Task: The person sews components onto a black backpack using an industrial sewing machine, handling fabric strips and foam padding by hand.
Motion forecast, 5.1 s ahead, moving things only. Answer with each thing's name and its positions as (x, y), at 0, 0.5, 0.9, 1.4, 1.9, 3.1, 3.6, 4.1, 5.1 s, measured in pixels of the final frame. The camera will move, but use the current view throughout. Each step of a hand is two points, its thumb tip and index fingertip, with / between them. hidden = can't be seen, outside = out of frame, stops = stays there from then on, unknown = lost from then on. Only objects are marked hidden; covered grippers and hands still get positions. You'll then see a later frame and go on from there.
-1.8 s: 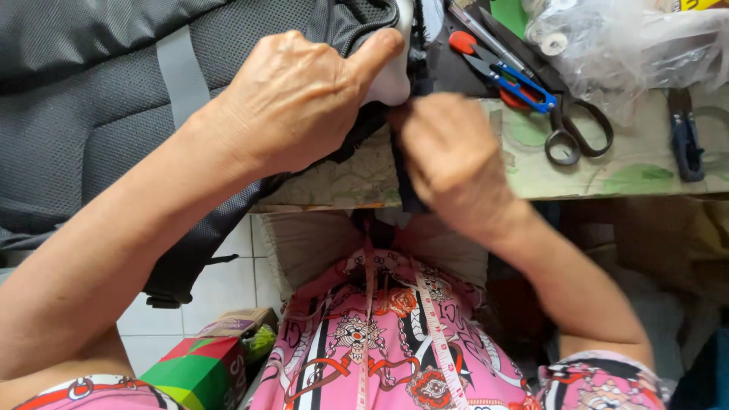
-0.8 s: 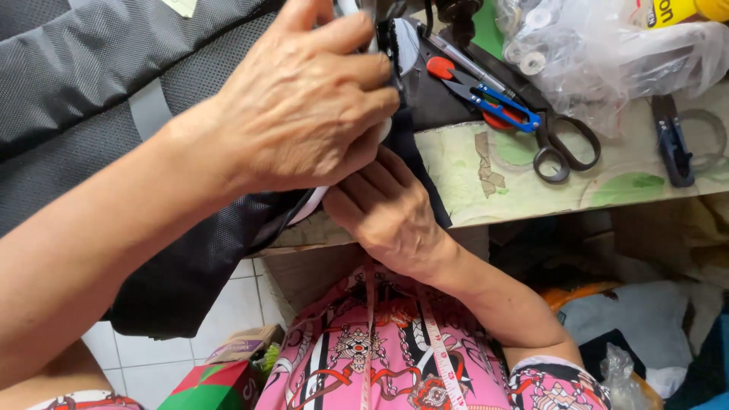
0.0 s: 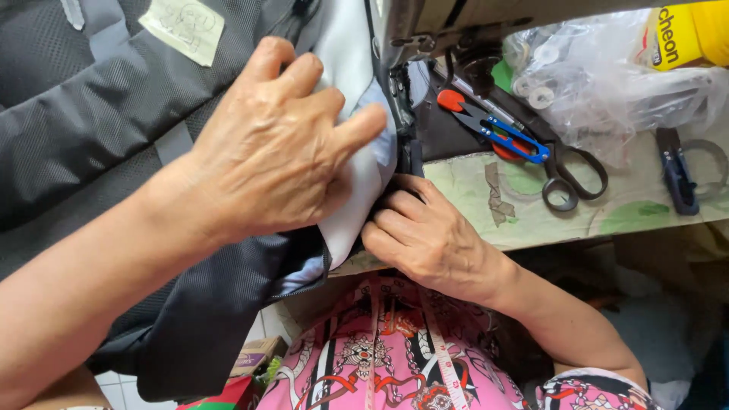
black backpack: (165, 154) (173, 144) (178, 141) (197, 142) (200, 145) (207, 127) (193, 139) (185, 143) (211, 138)
dark fabric strip: (410, 162) (410, 160) (411, 152) (412, 157) (414, 167) (426, 215) stops
left hand: (343, 154)/(354, 123) (379, 137)/(368, 149) (377, 137)/(363, 149) (383, 133)/(373, 158) (404, 146)/(370, 151) (373, 137)/(368, 162) (366, 143)/(366, 164) (359, 149)/(358, 167) (353, 164)/(374, 152)
right hand: (372, 227)/(380, 236) (375, 221)/(376, 226) (393, 214)/(389, 218) (399, 219)/(388, 219) (408, 228)/(399, 226) (401, 123)/(422, 136) (404, 112)/(414, 118) (401, 119)/(410, 112) (411, 147)/(413, 135)

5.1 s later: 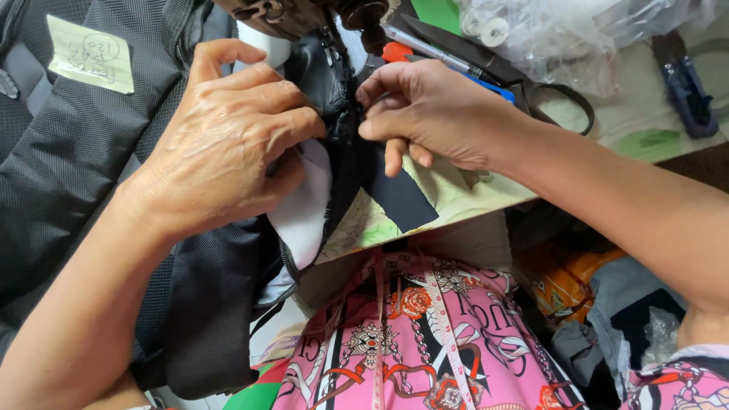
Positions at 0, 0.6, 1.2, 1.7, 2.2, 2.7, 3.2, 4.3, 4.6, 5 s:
black backpack: (120, 165) (124, 165) (124, 173) (133, 183) (141, 179) (132, 181) (131, 183) (137, 150) (138, 150) (133, 146)
dark fabric strip: (395, 191) (399, 179) (382, 196) (381, 204) (384, 207) (384, 207) (384, 207) (384, 207) (384, 207) (374, 211)
left hand: (291, 160)/(309, 142) (288, 155)/(313, 138) (304, 156)/(337, 122) (339, 138)/(338, 147) (353, 144)/(343, 143) (345, 140)/(336, 150) (337, 130)/(332, 140) (321, 142)/(315, 146) stops
right hand: (359, 127)/(361, 113) (378, 126)/(378, 124) (374, 175)/(376, 174) (376, 186)/(397, 188) (401, 147)/(399, 130) (379, 110)/(354, 109) (373, 98)/(349, 101) (393, 112)/(349, 116) (386, 113)/(349, 116) (371, 111)/(340, 112)

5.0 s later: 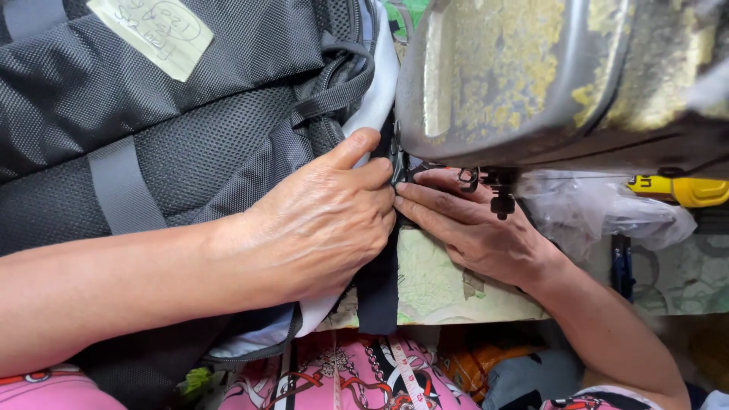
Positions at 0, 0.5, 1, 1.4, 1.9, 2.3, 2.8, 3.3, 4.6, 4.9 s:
black backpack: (171, 159) (165, 150) (162, 140) (157, 134) (157, 133) (160, 143) (141, 186) (129, 245) (144, 279) (170, 280)
dark fabric strip: (378, 287) (379, 280) (380, 266) (383, 257) (386, 246) (386, 238) (386, 244) (388, 255) (409, 271) (414, 259)
left hand: (379, 226)/(364, 225) (370, 225)/(362, 213) (366, 206)/(355, 202) (370, 189)/(356, 187) (370, 178)/(359, 177) (375, 170)/(366, 176) (385, 203)/(377, 206) (245, 328)/(214, 291) (323, 331)/(324, 341) (382, 364)/(397, 319)
right hand: (428, 214)/(400, 203) (442, 206)/(400, 194) (460, 203)/(402, 181) (465, 192)/(403, 163) (456, 181)/(406, 155) (449, 183)/(407, 153) (443, 177)/(409, 158) (389, 198)/(400, 196) (389, 246)/(395, 230) (389, 220)/(403, 219)

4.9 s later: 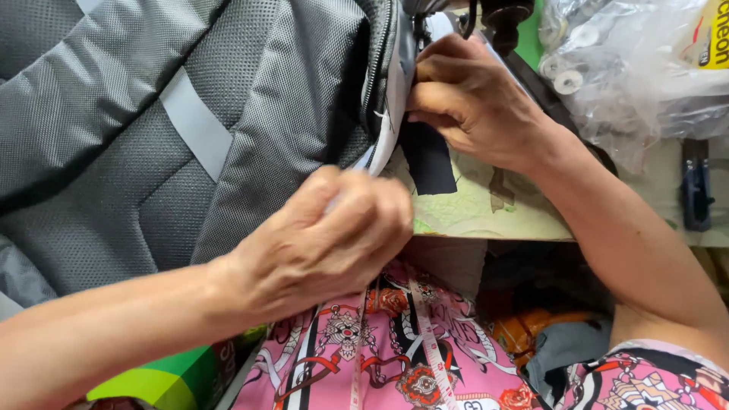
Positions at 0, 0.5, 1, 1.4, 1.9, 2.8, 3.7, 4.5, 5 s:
black backpack: (188, 125) (160, 125) (145, 136) (133, 148) (154, 142) (178, 119) (176, 95) (182, 91) (188, 89)
dark fabric strip: (428, 159) (422, 158) (420, 159) (420, 167) (420, 161) (418, 142) (423, 130) (428, 132) (432, 147)
left hand: (372, 215)/(392, 181) (342, 86)/(358, 92) (336, 102)/(347, 90) (351, 97)/(343, 92) (350, 98)/(347, 96) (382, 162)/(403, 135) (390, 109)/(382, 119) (387, 119)/(391, 120) (399, 117)/(403, 115)
right hand: (399, 112)/(415, 112) (402, 111)/(407, 102) (397, 121)/(401, 106) (385, 139)/(388, 133) (430, 135)/(418, 124) (413, 199)/(404, 172) (406, 194)/(406, 170) (416, 193)/(405, 173) (425, 173)/(416, 137)

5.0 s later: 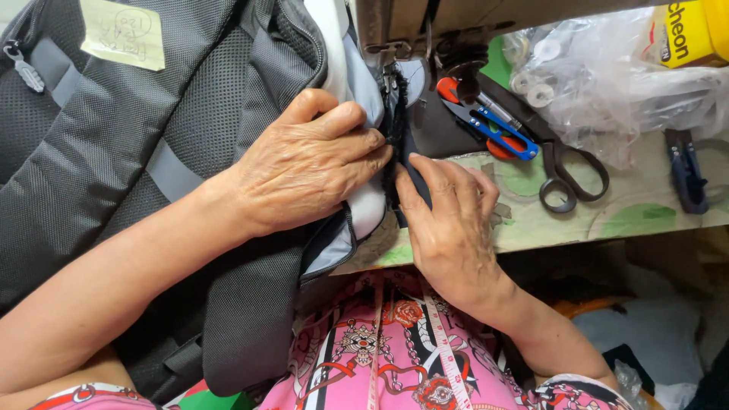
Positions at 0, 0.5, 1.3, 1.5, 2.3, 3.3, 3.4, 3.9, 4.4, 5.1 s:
black backpack: (171, 171) (166, 174) (178, 167) (178, 163) (169, 164) (174, 158) (171, 160) (173, 154) (185, 157) (187, 172)
dark fabric strip: (413, 177) (398, 183) (400, 178) (399, 180) (403, 189) (404, 182) (405, 179) (405, 166) (402, 162) (400, 168)
left hand: (375, 158)/(380, 153) (384, 154)/(374, 158) (388, 157)/(369, 168) (389, 158)/(366, 169) (376, 151)/(367, 157) (371, 138)/(357, 147) (375, 129)/(357, 142) (373, 111)/(355, 124) (388, 121)/(369, 137) (366, 134)/(364, 151)
right hand: (412, 201)/(397, 169) (412, 207)/(401, 203) (408, 211)/(401, 201) (417, 213)/(399, 193) (445, 131)/(394, 123) (438, 140)/(394, 110) (436, 138)/(395, 104) (437, 134)/(398, 95) (450, 106)/(394, 106) (416, 139)/(393, 135)

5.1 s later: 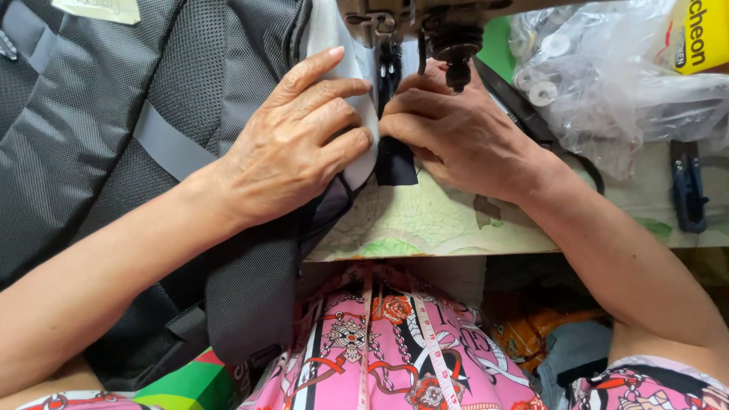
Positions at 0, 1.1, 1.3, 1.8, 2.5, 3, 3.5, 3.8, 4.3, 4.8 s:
black backpack: (171, 148) (169, 170) (165, 181) (163, 191) (168, 187) (169, 176) (175, 168) (168, 170) (164, 171) (166, 162)
dark fabric strip: (395, 162) (396, 173) (395, 174) (391, 176) (393, 177) (402, 179) (393, 175) (392, 174) (391, 170) (386, 170)
left hand: (360, 123)/(357, 141) (297, 241)/(301, 215) (312, 243)/(314, 230) (307, 227)/(308, 245) (379, 252)/(380, 227) (363, 183)/(386, 150) (351, 170)/(376, 140) (364, 148)/(362, 153) (371, 156)/(355, 163) (361, 157)/(353, 163)
right hand: (414, 133)/(390, 127) (406, 143)/(384, 152) (409, 139)/(383, 152) (407, 144)/(383, 154) (400, 151)/(388, 160) (400, 161)/(395, 164) (416, 154)/(388, 160) (403, 154)/(390, 145) (420, 123)/(390, 122) (404, 169)/(391, 156)

